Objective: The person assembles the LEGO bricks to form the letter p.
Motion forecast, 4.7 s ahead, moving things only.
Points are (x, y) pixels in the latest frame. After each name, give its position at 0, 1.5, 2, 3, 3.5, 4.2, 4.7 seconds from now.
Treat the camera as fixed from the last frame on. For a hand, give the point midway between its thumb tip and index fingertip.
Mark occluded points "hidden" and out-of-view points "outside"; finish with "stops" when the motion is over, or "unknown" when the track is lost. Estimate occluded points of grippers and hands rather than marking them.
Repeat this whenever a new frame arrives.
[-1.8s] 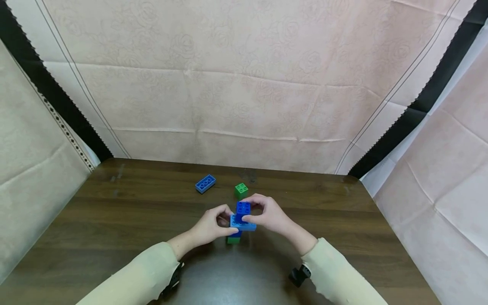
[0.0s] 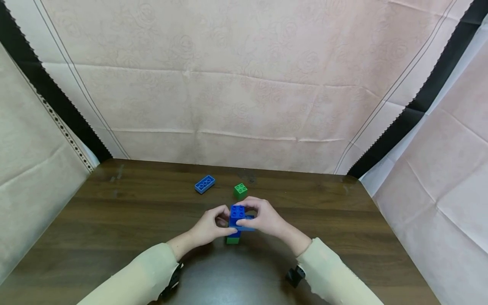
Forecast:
green square brick: (241, 191) (241, 191) (241, 191) (241, 190) (242, 189) (248, 189) (251, 191)
right hand: (234, 214) (234, 214) (256, 179) (239, 190) (241, 190) (248, 190) (252, 190)

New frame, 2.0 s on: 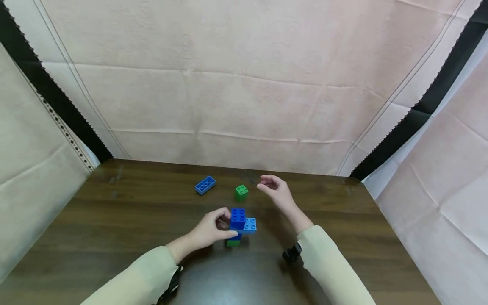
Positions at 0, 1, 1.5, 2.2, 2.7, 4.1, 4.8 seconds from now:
green square brick: (242, 192) (242, 191) (243, 190) (249, 191) (252, 193) (262, 203) (261, 214)
right hand: (257, 181) (240, 192) (242, 192) (249, 191) (253, 192) (261, 203) (259, 215)

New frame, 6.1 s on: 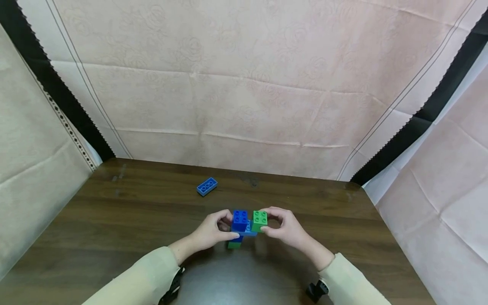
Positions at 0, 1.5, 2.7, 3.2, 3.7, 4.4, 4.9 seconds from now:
dark blue square brick: (239, 220) (240, 221) (239, 220) (239, 221) (237, 221) (222, 220) (218, 221)
green square brick: (259, 220) (260, 222) (260, 221) (259, 222) (257, 221) (242, 221) (239, 221)
blue and green brick stack: (239, 236) (238, 237) (239, 236) (238, 237) (236, 238) (223, 238) (220, 237)
left hand: (234, 229) (234, 229) (235, 229) (234, 229) (231, 230) (217, 229) (214, 229)
right hand: (256, 222) (256, 223) (256, 223) (260, 217) (269, 205) (254, 185) (230, 178)

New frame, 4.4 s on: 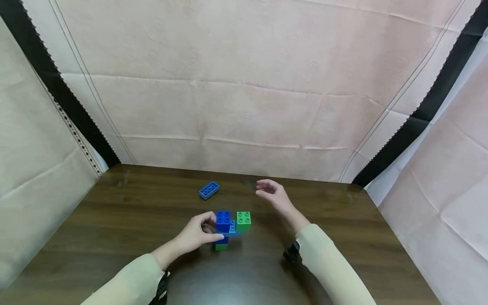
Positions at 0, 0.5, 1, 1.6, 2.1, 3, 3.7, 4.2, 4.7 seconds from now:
light blue long brick: (209, 191) (209, 191) (209, 191) (209, 193) (218, 185) (255, 185) (267, 189) (273, 190) (274, 192)
right hand: (255, 188) (231, 181) (218, 183) (211, 192) (221, 186) (251, 179) (265, 190) (270, 191) (270, 192)

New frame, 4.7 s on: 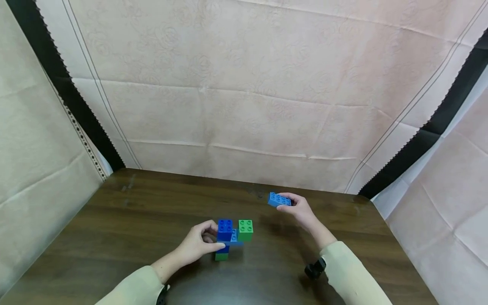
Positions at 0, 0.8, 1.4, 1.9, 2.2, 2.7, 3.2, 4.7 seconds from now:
dark blue square brick: (225, 230) (235, 230) (236, 231) (236, 230) (236, 230) (235, 235) stops
green square brick: (246, 230) (256, 232) (256, 232) (256, 233) (256, 234) (255, 238) stops
light blue long brick: (280, 201) (278, 201) (270, 204) (257, 210) (252, 213) (246, 221) stops
blue and green brick stack: (225, 248) (234, 248) stops
left hand: (221, 239) (231, 239) stops
right hand: (275, 201) (274, 202) (264, 204) (252, 210) (246, 214) (240, 222) stops

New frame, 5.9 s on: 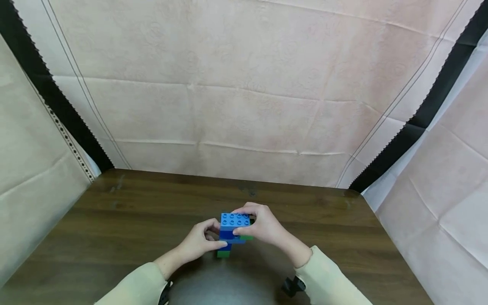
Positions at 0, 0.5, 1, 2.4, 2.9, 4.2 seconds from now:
dark blue square brick: (226, 235) (226, 234) (226, 235) (235, 212) (241, 205) (241, 215)
green square brick: (247, 237) (247, 238) (248, 237) (256, 217) (258, 211) (257, 217)
light blue long brick: (235, 221) (235, 221) (235, 221) (245, 198) (250, 195) (246, 206)
blue and green brick stack: (226, 247) (227, 247) (226, 247) (230, 235) (234, 228) (241, 237)
left hand: (223, 237) (223, 237) (221, 245) (223, 237) (226, 233) (235, 251)
right hand: (229, 223) (229, 223) (231, 221) (251, 199) (256, 196) (253, 206)

